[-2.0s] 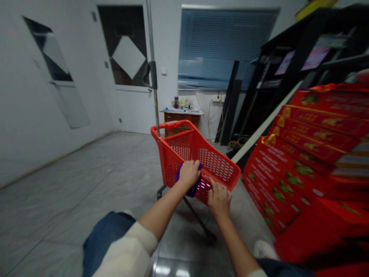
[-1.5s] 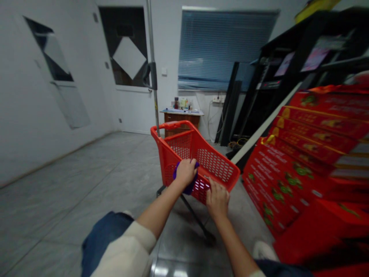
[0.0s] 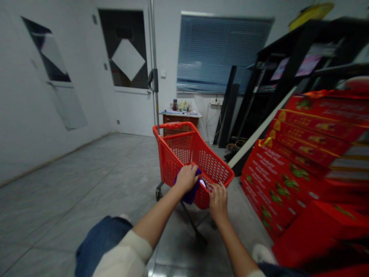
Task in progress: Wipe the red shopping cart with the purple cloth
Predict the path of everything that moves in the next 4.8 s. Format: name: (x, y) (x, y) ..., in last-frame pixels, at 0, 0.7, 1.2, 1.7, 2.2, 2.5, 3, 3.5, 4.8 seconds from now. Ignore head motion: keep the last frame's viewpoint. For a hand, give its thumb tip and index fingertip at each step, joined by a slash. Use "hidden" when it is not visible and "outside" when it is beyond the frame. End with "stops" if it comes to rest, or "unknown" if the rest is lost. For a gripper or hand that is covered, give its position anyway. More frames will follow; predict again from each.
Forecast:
purple cloth: (189, 188) (188, 191) (185, 187) (181, 188) (181, 190) (182, 195) (182, 190) (183, 193) (180, 194)
left hand: (199, 175)/(197, 170) (199, 180)/(198, 174) (195, 175)/(194, 169) (193, 177)/(194, 173) (193, 177)/(193, 172) (194, 183)/(193, 178) (192, 181)/(191, 177) (194, 182)/(192, 178) (188, 179)/(186, 175)
right hand: (213, 192)/(209, 185) (209, 192)/(206, 185) (214, 185)/(212, 183) (206, 184)/(206, 184) (205, 185)/(206, 185) (201, 187)/(202, 186) (201, 181)/(200, 181) (201, 183)/(201, 184) (197, 183)/(196, 185)

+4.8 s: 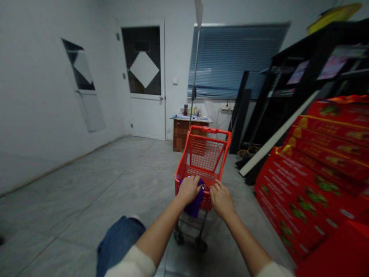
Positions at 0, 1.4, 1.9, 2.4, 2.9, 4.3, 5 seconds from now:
red shopping cart: (204, 169) (213, 172) (214, 172) (213, 172) (214, 171) (214, 173) (217, 174)
purple cloth: (193, 199) (187, 200) (193, 204) (192, 204) (189, 198) (190, 204) (184, 198)
left hand: (201, 185)/(199, 180) (197, 184)/(194, 181) (203, 189)/(201, 184) (201, 188)/(200, 183) (197, 184)/(196, 179) (198, 190)/(198, 183) (192, 183)/(192, 179)
right hand: (210, 189)/(209, 191) (213, 189)/(210, 185) (213, 193)/(209, 187) (210, 191)/(206, 185) (212, 191)/(208, 185) (210, 182)/(211, 178) (206, 183)/(207, 178)

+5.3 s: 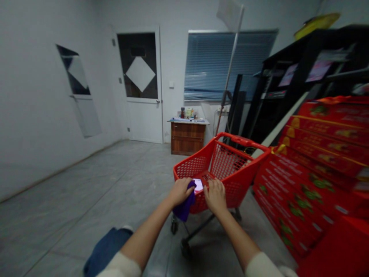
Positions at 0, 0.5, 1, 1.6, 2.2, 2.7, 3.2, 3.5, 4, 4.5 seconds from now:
red shopping cart: (219, 177) (224, 179) (225, 178) (226, 179) (228, 178) (231, 173) (224, 172) (224, 171) (220, 171) (220, 171)
purple cloth: (184, 202) (183, 202) (186, 197) (185, 193) (193, 193) (192, 191) (193, 188) (183, 188) stops
left hand: (193, 187)/(193, 184) (193, 187)/(194, 183) (194, 179)/(191, 177) (192, 178)/(188, 175) (200, 177)/(196, 174) (196, 176)/(192, 173) (199, 175)/(195, 172) (186, 173)/(185, 171) (185, 171)/(183, 168) (186, 170)/(183, 168)
right hand: (206, 186)/(207, 182) (204, 187)/(206, 183) (209, 180)/(209, 181) (204, 180)/(203, 180) (204, 180)/(203, 179) (210, 177)/(208, 179) (207, 175)/(205, 179) (206, 175)/(204, 178) (207, 172)/(205, 175) (207, 173)/(206, 176)

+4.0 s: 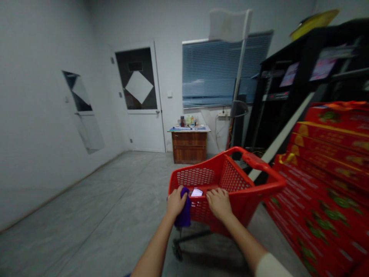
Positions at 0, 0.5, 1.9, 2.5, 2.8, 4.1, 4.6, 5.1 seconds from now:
red shopping cart: (223, 191) (223, 191) (212, 192) (212, 192) (211, 191) (207, 190) stops
purple cloth: (182, 209) (183, 209) (186, 207) (192, 206) (200, 206) (209, 202) stops
left hand: (185, 192)/(183, 187) (187, 191)/(184, 188) (191, 190)/(188, 188) (197, 188)/(193, 187) (203, 189)/(200, 186) (212, 184)/(208, 182) stops
right hand: (208, 193)/(207, 195) (209, 194)/(208, 196) (214, 191)/(215, 192) (216, 191)/(216, 193) (219, 190)/(219, 191) (227, 187)/(226, 188) (227, 188)/(225, 190) (234, 187)/(233, 186)

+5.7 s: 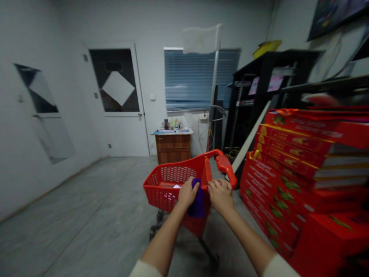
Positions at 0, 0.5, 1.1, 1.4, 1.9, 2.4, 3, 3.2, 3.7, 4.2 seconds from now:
red shopping cart: (189, 191) (188, 189) (188, 189) (189, 189) (189, 187) (189, 186) (190, 185) (191, 182) (194, 180) (195, 178)
purple cloth: (195, 199) (207, 199) (197, 198) (206, 199) (206, 199) (205, 198) (200, 199) (191, 195) (188, 195) (182, 193)
left hand: (196, 182)/(195, 180) (210, 183)/(209, 178) (200, 182)/(199, 178) (208, 183)/(207, 177) (208, 183)/(207, 177) (207, 183)/(206, 177) (202, 183)/(201, 178) (192, 179)/(192, 175) (190, 179)/(189, 174) (187, 176)/(185, 171)
right hand: (210, 185)/(208, 183) (220, 183)/(217, 180) (222, 183)/(219, 175) (222, 183)/(220, 175) (222, 184)/(220, 173) (222, 182)/(220, 171) (219, 180)/(215, 170) (217, 177)/(216, 167) (213, 174)/(212, 166) (210, 171)/(209, 165)

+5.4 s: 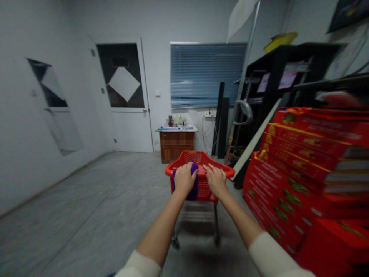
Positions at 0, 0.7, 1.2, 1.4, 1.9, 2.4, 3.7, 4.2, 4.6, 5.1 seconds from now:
red shopping cart: (198, 176) (195, 177) (193, 177) (193, 177) (191, 178) (188, 179) (189, 177) (192, 179) (191, 181) (189, 183)
purple cloth: (187, 183) (185, 182) (193, 182) (192, 183) (192, 184) (185, 183) (181, 192) (170, 191) (162, 180) (160, 184)
left hand: (195, 169)/(191, 163) (194, 168)/(192, 164) (200, 167)/(196, 164) (200, 168)/(197, 165) (200, 171)/(200, 165) (192, 169)/(191, 163) (188, 177)/(187, 170) (179, 176)/(177, 170) (169, 181)/(167, 172) (163, 181)/(155, 174)
right hand: (207, 172)/(204, 165) (217, 173)/(213, 168) (212, 176)/(207, 171) (214, 176)/(211, 167) (212, 178)/(210, 169) (209, 181)/(210, 168) (194, 182)/(193, 174) (184, 183)/(185, 177) (182, 187)/(182, 176) (179, 194)/(175, 176)

